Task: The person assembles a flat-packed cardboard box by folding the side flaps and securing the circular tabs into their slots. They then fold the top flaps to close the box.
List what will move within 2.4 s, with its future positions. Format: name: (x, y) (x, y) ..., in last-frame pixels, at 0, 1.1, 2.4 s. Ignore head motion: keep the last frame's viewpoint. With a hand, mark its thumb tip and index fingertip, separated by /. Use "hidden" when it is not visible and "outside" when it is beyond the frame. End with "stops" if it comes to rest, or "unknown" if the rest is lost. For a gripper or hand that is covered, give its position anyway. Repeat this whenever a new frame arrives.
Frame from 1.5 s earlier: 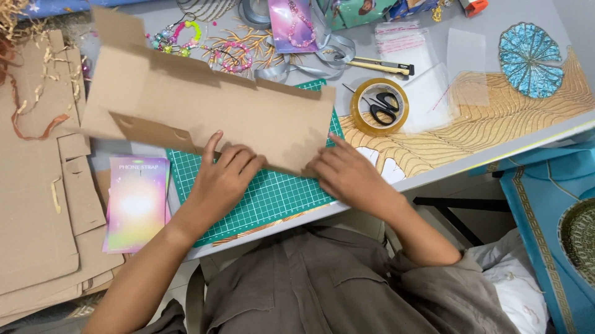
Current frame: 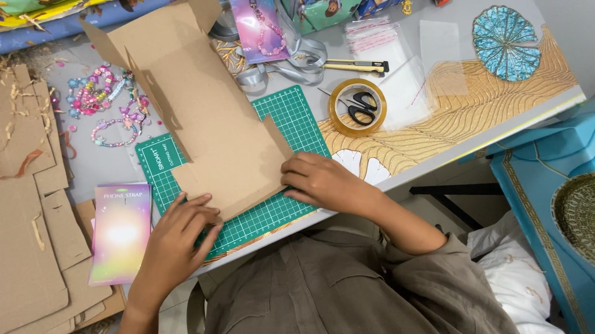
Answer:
brown cardboard box: (203, 111) (222, 124) (212, 127)
left hand: (220, 227)/(216, 224) (274, 218)/(260, 193) (152, 120)/(135, 84)
right hand: (283, 194)/(284, 182) (268, 206)/(256, 192) (309, 193)/(306, 191)

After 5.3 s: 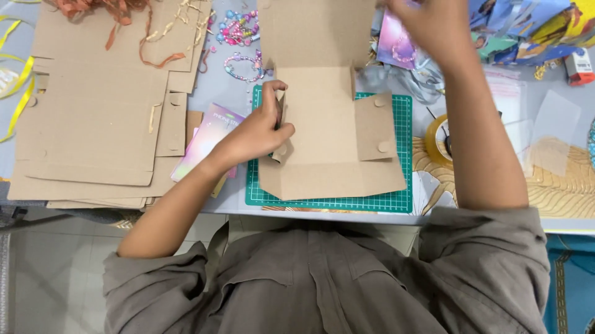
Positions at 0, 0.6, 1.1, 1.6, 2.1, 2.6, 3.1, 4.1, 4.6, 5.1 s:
brown cardboard box: (318, 107) (332, 99) (334, 91) (332, 85) (334, 84) (337, 86) (337, 88) stops
left hand: (284, 128)/(284, 92) (280, 123)/(287, 84) (297, 114)/(301, 90) (296, 123)/(290, 90) (295, 129)/(287, 93) (291, 150)/(288, 103) (287, 149)/(287, 114) (285, 151)/(284, 113) (290, 157)/(285, 120) (293, 157)/(289, 121)
right hand: (362, 8)/outside (287, 201)/(277, 185) (297, 157)/(300, 127) (292, 139)/(295, 113) (300, 153)/(303, 120) (301, 155)/(301, 118) (301, 155)/(300, 119) (303, 158)/(302, 120) stops

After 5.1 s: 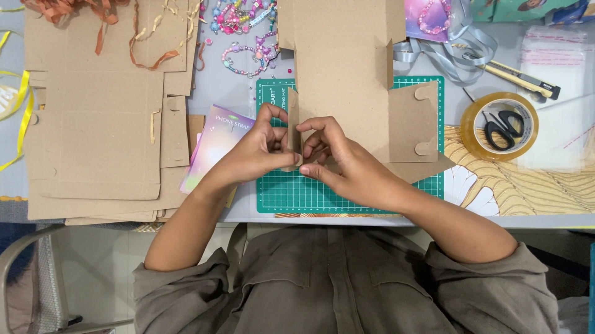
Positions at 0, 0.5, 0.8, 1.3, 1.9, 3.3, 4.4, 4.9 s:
left hand: (298, 162)/(291, 122) (297, 158)/(289, 117) (296, 156)/(292, 117) (295, 151)/(286, 106) (296, 149)/(286, 105) (293, 147)/(279, 104) (300, 140)/(284, 109) (298, 136)/(283, 109)
right hand: (303, 171)/(300, 129) (302, 166)/(300, 126) (304, 166)/(301, 125) (307, 160)/(310, 112) (313, 156)/(305, 118) (310, 156)/(309, 146) (317, 154)/(312, 134) (316, 152)/(310, 132)

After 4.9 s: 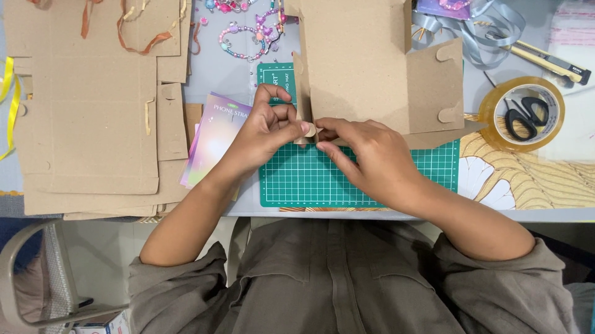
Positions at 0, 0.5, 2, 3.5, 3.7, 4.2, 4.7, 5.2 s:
left hand: (306, 127)/(289, 98) (305, 129)/(286, 98) (302, 121)/(301, 116) (312, 132)/(301, 150) (300, 126)/(285, 154) (285, 128)/(275, 156) (300, 123)/(270, 141) (420, 156)/(416, 147)
right hand: (325, 145)/(319, 124) (324, 147)/(319, 126) (320, 147)/(321, 130) (324, 151)/(313, 148) (324, 158)/(310, 150) (311, 200)/(303, 195) (330, 206)/(323, 203) (427, 123)/(468, 55)

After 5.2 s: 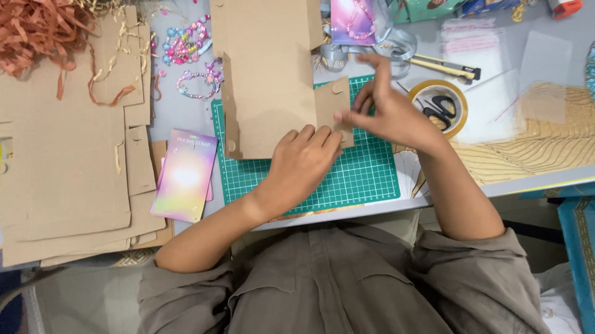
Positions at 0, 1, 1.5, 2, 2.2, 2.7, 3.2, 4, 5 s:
brown cardboard box: (271, 80) (266, 68) (267, 70) (268, 71) (267, 73) (269, 73) (269, 75) (267, 75) (265, 81)
left hand: (339, 147)/(332, 140) (321, 139)/(319, 127) (304, 130)/(306, 105) (305, 133)/(309, 105) (307, 137)/(311, 106) (310, 135)/(313, 104) (312, 133)/(311, 105) (308, 132)/(307, 136) (312, 151)/(310, 148)
right hand: (337, 119)/(354, 62) (330, 133)/(338, 71) (323, 141)/(323, 89) (327, 138)/(320, 95) (328, 139)/(320, 97) (325, 143)/(316, 106) (323, 141)/(320, 108) (318, 146)/(318, 120) (319, 138)/(311, 134)

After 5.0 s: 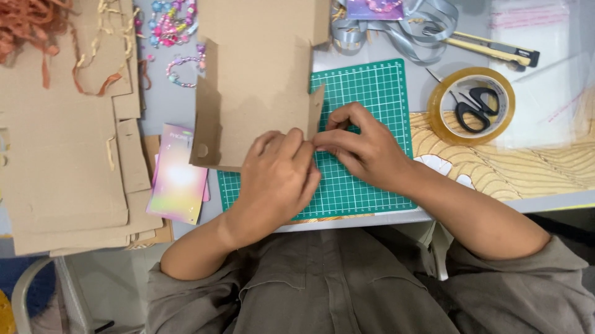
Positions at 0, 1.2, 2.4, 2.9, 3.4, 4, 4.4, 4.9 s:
brown cardboard box: (258, 78) (277, 67) (276, 81) (275, 98) (270, 92) (276, 86) (285, 92) (285, 94)
left hand: (311, 161)/(310, 156) (226, 64)/(226, 66) (230, 95)/(224, 67) (215, 111)/(221, 100) (230, 118)/(233, 91) (237, 113)/(235, 88) (233, 108)/(231, 114) (232, 109)/(222, 116)
right hand: (321, 144)/(312, 141) (331, 65)/(331, 64) (335, 49)/(341, 38) (320, 84)/(331, 60) (320, 68)/(366, 17) (224, 104)/(238, 124) (249, 112)/(241, 112) (245, 114)/(243, 119)

